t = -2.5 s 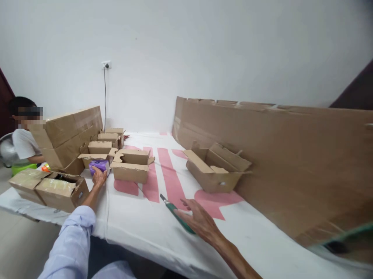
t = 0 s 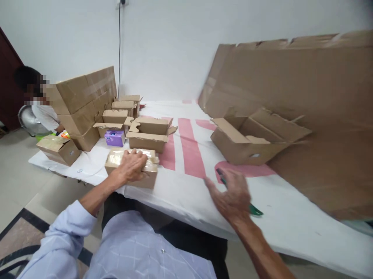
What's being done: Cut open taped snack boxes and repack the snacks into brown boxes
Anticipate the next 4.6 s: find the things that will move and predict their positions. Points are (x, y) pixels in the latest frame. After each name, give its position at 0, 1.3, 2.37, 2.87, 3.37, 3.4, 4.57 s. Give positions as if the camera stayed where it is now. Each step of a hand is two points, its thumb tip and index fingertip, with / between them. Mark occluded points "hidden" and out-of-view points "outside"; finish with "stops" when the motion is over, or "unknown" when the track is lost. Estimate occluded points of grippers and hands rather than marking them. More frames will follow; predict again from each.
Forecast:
small taped cardboard box: (133, 167) (146, 169) (149, 167) (151, 170) (151, 173) (152, 173) (151, 177)
green utility knife: (248, 203) (248, 203) (232, 183) (193, 152) (217, 149) (219, 150) hidden
left hand: (146, 176)/(144, 164) (136, 169)/(135, 157) (117, 155)/(124, 141) (123, 161)/(131, 152) (135, 166)/(139, 147) (136, 167)/(139, 148) (131, 154)/(133, 157)
right hand: (206, 177)/(214, 169) (166, 182)/(162, 175) (238, 191)/(238, 195) (184, 150)/(191, 157) (218, 147)/(220, 154) (220, 151)/(220, 157) (166, 165)/(159, 165)

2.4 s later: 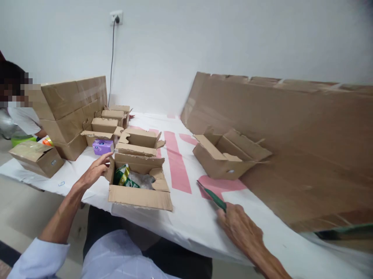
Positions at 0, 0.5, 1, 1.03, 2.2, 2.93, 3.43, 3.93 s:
small taped cardboard box: (138, 181) (139, 183) (140, 183) (140, 183) (141, 190) (140, 187) stops
green utility knife: (214, 198) (181, 168) (202, 165) (204, 167) hidden (219, 206) stops
left hand: (105, 169)/(113, 153) (111, 175)/(120, 165) (124, 181)/(128, 160) (125, 181)/(128, 161) (121, 168)/(122, 171) (131, 177)/(131, 179) (133, 181)/(131, 184) (129, 154)/(132, 147)
right hand: (221, 208)/(220, 211) (173, 167)/(179, 173) (204, 165)/(204, 171) (205, 169)/(205, 174) (155, 180)/(148, 180) (152, 178)/(154, 180) (151, 198)/(160, 202) (149, 198)/(156, 201)

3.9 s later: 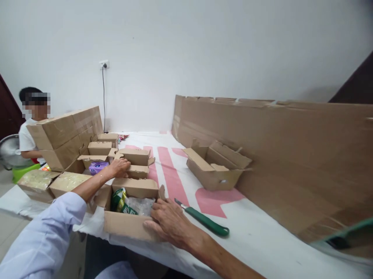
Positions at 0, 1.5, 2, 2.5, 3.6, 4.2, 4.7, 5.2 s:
open empty brown box: (134, 164) (146, 160) (146, 160) (146, 160) hidden hidden hidden hidden
green and clear snack bag: (132, 204) (136, 205) (128, 183) (129, 184) (136, 163) (128, 161) stops
left hand: (125, 175)/(127, 168) (122, 193)/(123, 197) (114, 165)/(111, 172) (127, 159)/(124, 164) (132, 178)/(134, 165) (126, 179)/(126, 164) (124, 177)/(125, 162) (124, 179)/(126, 165)
right hand: (145, 221)/(154, 224) (145, 220)/(154, 222) (145, 216)/(150, 212) (138, 188)/(132, 166) (140, 171)/(134, 166) (135, 170)/(131, 164) (135, 167)/(132, 165) (136, 168)/(133, 168)

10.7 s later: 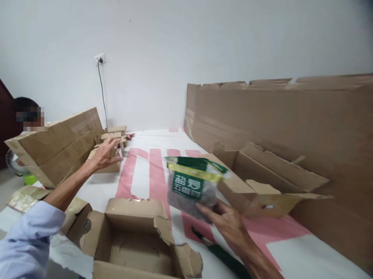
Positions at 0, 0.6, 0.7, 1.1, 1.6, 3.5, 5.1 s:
small taped cardboard box: (137, 244) (137, 244) (137, 244) (137, 244) (137, 244) (96, 191) (86, 186)
small taped cardboard box: (75, 219) (75, 219) (75, 219) (75, 219) (75, 219) (75, 219) (67, 221)
green and clear snack bag: (192, 188) (117, 186) (113, 182) (101, 172) (99, 174) hidden hidden
left hand: (121, 160)/(122, 143) (112, 181)/(115, 179) (107, 179)/(109, 178) (97, 168)/(99, 167) (88, 183)/(90, 176) (75, 189)/(78, 188) (56, 228)/(73, 197)
right hand: (194, 200)/(195, 198) (138, 180)/(135, 171) (143, 179)/(140, 171) (173, 203)/(168, 196) (182, 237)/(180, 214) unknown

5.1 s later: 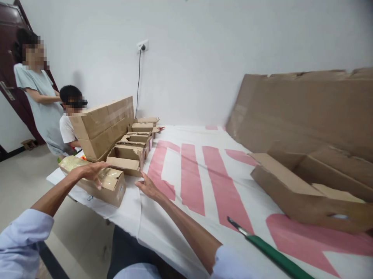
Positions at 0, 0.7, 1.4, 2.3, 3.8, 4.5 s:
small taped cardboard box: (105, 185) (154, 197) (157, 200) (164, 202) (164, 211) (165, 208)
green utility knife: (271, 253) (271, 253) (271, 253) (252, 235) (163, 195) (173, 193)
left hand: (100, 187)/(111, 167) (157, 212)/(159, 183) (131, 187)/(132, 185) (142, 193)/(143, 188) (137, 207)/(142, 195) (137, 206)/(142, 193)
right hand: (134, 182)/(137, 169) (180, 193)/(174, 187) (189, 200)/(182, 189) (242, 234)/(243, 227) (163, 197)/(162, 201) (172, 193)/(183, 201)

